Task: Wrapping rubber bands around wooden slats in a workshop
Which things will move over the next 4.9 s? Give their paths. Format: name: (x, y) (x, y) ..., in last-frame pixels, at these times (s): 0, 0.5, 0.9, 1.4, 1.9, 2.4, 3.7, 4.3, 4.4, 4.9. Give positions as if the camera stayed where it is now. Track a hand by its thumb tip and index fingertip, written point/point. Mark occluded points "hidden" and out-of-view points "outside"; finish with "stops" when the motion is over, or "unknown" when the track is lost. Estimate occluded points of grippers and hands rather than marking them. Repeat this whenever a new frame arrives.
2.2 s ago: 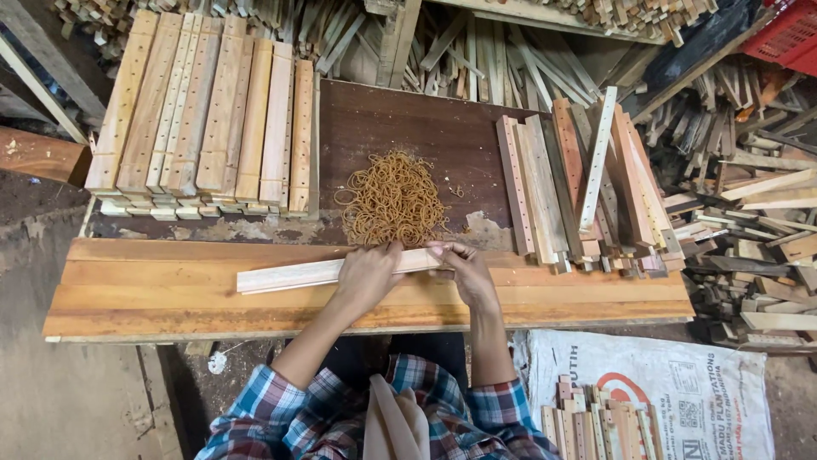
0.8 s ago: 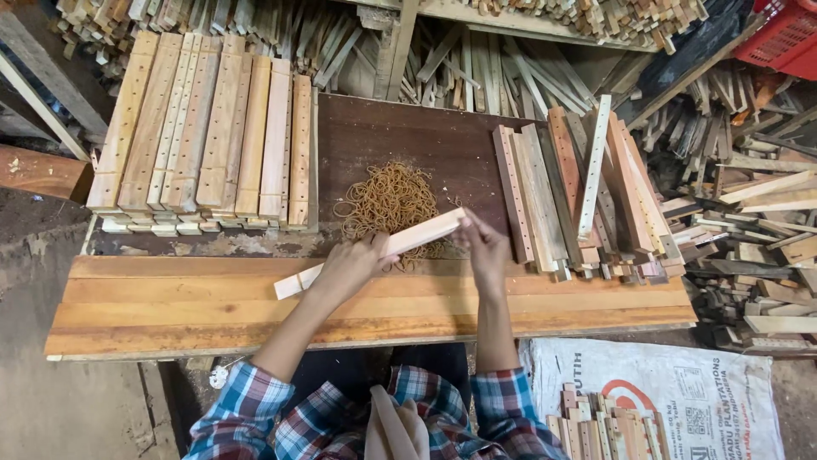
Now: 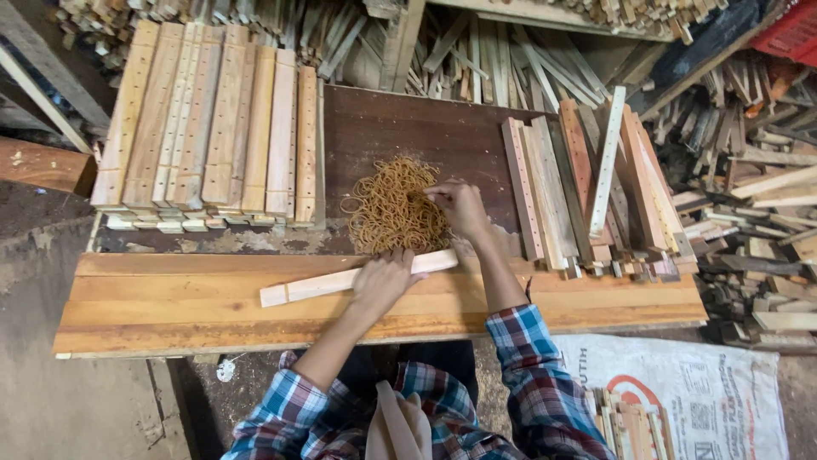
pale pink wooden slat bundle: (359, 279) (359, 279) (357, 276) (361, 276) (358, 278) (358, 278) (354, 269) (352, 285) (347, 278) (318, 143)
tan rubber band: hidden (420, 195) (454, 226) (452, 246) (426, 260) (419, 263) (438, 247) (436, 308) (434, 323) hidden
left hand: (424, 281)/(406, 265) (426, 279)/(406, 264) (426, 281)/(406, 265) (424, 282)/(405, 266) (421, 274)/(423, 256) (411, 274)/(412, 261) (416, 269)/(412, 244) (410, 318)/(419, 297) (403, 326)/(414, 307) (330, 182)/(339, 177)
right hand: (429, 198)/(423, 194) (422, 194)/(419, 190) (457, 230)/(456, 223) (459, 253)/(451, 243) (428, 267)/(431, 253) (420, 289)/(421, 285) (473, 274)/(464, 260) (438, 305)/(429, 294) (430, 332)/(419, 305) (324, 212)/(336, 186)

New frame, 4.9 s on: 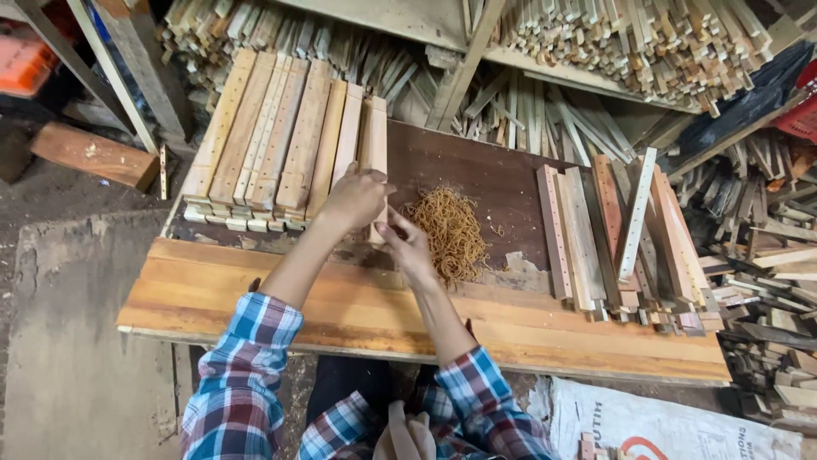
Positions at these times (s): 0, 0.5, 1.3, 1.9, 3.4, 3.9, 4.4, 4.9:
pale pink wooden slat bundle: (375, 166) (364, 149) stops
pink and tan drilled slat bundle: (554, 231) (554, 231) (548, 224) (549, 230) (401, 287) (394, 290) stops
left hand: (380, 202)/(387, 199) (371, 191)/(366, 186) (548, 272)/(536, 254) (552, 277)/(539, 261) (439, 312)/(451, 276) (443, 306)/(442, 285) (456, 313)/(452, 292) (460, 315)/(455, 295)
right hand: (375, 227)/(386, 206) (352, 215)/(354, 204) (556, 282)/(577, 279) (556, 288)/(563, 280) (495, 281)/(491, 265) (490, 282)/(482, 270) (497, 277)/(484, 271) (477, 242)/(475, 236)

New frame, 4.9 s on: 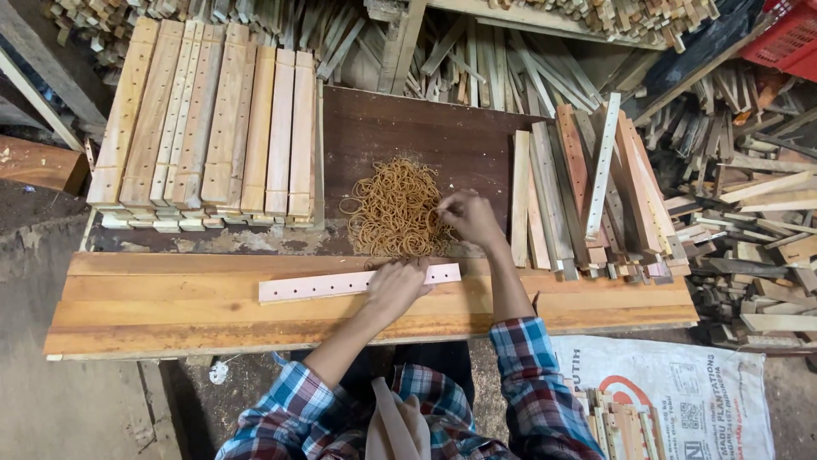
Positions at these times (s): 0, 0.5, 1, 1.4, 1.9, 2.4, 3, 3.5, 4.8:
pink and tan drilled slat bundle: (360, 282) (359, 284) (358, 285) (359, 260) (357, 272) (390, 221) (435, 193) (434, 230) (363, 268)
tan rubber band: (440, 215) (458, 239) (445, 266) (434, 265) (440, 254) (472, 282) (439, 277) hidden (291, 284)
left hand: (429, 294)/(423, 274) (429, 298)/(421, 278) (428, 297)/(422, 276) (432, 253)/(424, 232) (435, 277)/(431, 247) (464, 285)/(438, 242) (447, 219)/(437, 202) (416, 269)/(415, 242) (407, 285)/(395, 268)
right hand: (441, 216)/(438, 210) (470, 226)/(471, 223) (451, 267)/(459, 254) (421, 307)/(435, 269) (463, 250)/(464, 246) (470, 277)/(463, 274) (441, 280)/(435, 274) (496, 227)/(465, 222) (439, 196)/(438, 186)

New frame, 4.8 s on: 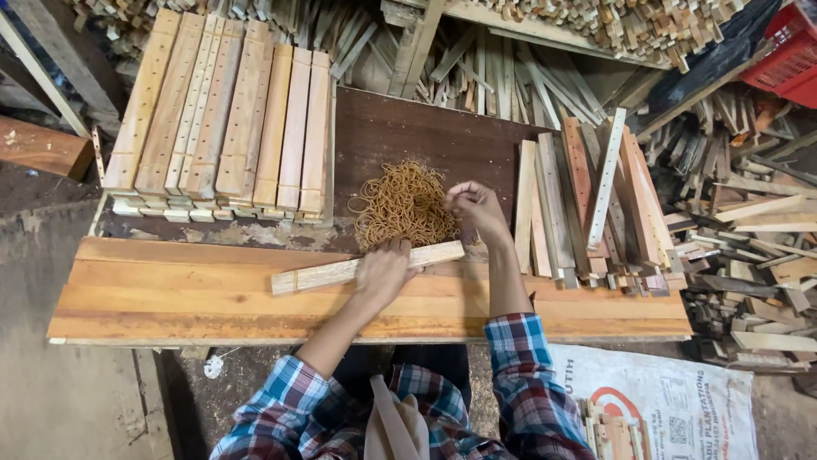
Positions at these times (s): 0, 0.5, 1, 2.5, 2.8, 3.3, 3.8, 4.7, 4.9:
pink and tan drilled slat bundle: (368, 267) (368, 268) (369, 270) (376, 277) (374, 274) (318, 146) (266, 115) (261, 110) (261, 110)
tan rubber band: (296, 280) (295, 281) (295, 283) (294, 280) (296, 239) hidden hidden hidden hidden
tan rubber band: (448, 204) (464, 213) (466, 213) (456, 269) (449, 308) hidden hidden hidden hidden
left hand: (411, 286)/(399, 269) (412, 280)/(400, 264) (414, 283)/(402, 265) (438, 290)/(416, 270) (429, 315)/(416, 288) (309, 194)/(322, 159) (273, 136)/(279, 118) (517, 248)/(506, 237) (533, 260)/(532, 248)
right hand: (448, 200)/(447, 190) (470, 213)/(471, 211) (487, 219)/(473, 204) (456, 259)/(453, 255) (449, 312)/(433, 293) (324, 195)/(330, 161) (252, 175)/(264, 149) (521, 255)/(532, 252) (538, 264)/(553, 254)

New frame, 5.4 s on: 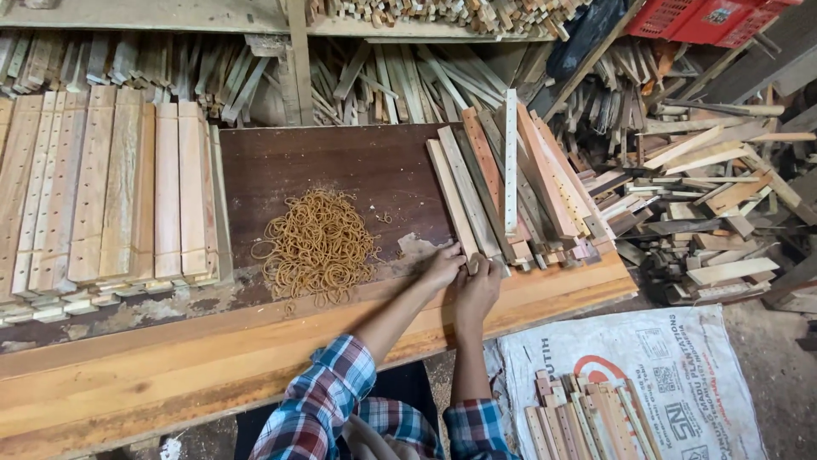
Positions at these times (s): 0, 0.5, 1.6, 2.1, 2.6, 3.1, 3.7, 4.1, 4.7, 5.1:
cream and peach drilled slat bundle: (453, 204) (448, 213) (392, 269) (259, 340) (260, 345) (247, 348) (251, 342) (257, 342) (253, 327) (260, 309)
tan rubber band: hidden hidden hidden hidden hidden hidden (344, 256) (374, 249) (363, 266) (352, 286)
left hand: (469, 256)/(464, 243) (442, 244)/(431, 235) (349, 307)/(351, 310) (342, 326)/(326, 297) (347, 320)/(330, 300) (335, 326)/(328, 301) (337, 320)/(331, 296) (342, 321)/(336, 297) (338, 307)/(330, 278) (339, 286)/(335, 252)
right hand: (463, 269)/(477, 257) (440, 269)/(453, 268) (487, 238)/(464, 232) (367, 285)/(366, 280) (363, 289)/(360, 281) (361, 293)/(351, 287) (339, 256)/(347, 253) (381, 242)/(384, 241) (354, 268)/(359, 255) (343, 310)/(354, 277)

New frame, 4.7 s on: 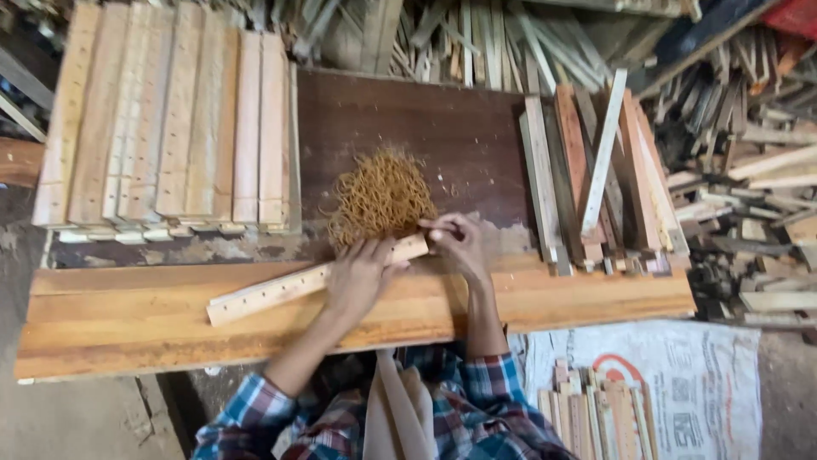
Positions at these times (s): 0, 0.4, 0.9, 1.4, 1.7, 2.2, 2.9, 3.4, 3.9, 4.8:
cream and peach drilled slat bundle: (319, 279) (327, 262) (329, 262) (335, 265) (386, 193) (440, 188) (325, 254) (326, 255) (322, 251) (317, 249)
tan rubber band: (428, 234) (412, 251) (412, 231) (439, 252) (456, 265) (371, 267) (251, 270) (252, 271) (245, 269) (236, 281)
tan rubber band: hidden hidden hidden hidden hidden hidden hidden (405, 183) (436, 206) (400, 214)
left hand: (398, 271)/(395, 241) (401, 249)/(403, 215) (405, 249)/(403, 225) (423, 274)/(415, 243) (438, 243)/(399, 209) (433, 237)/(423, 218) (390, 254)/(383, 234) (390, 255)/(385, 230) (390, 242)/(387, 216) (389, 232)/(396, 203)
right hand: (419, 235)/(425, 221) (401, 273)/(413, 242) (451, 229)/(433, 228) (428, 250)/(426, 253) (464, 252)/(452, 257) (465, 229)/(448, 221) (433, 228)/(419, 220) (408, 185)/(400, 182) (452, 202)/(442, 185) (462, 264)/(447, 241)

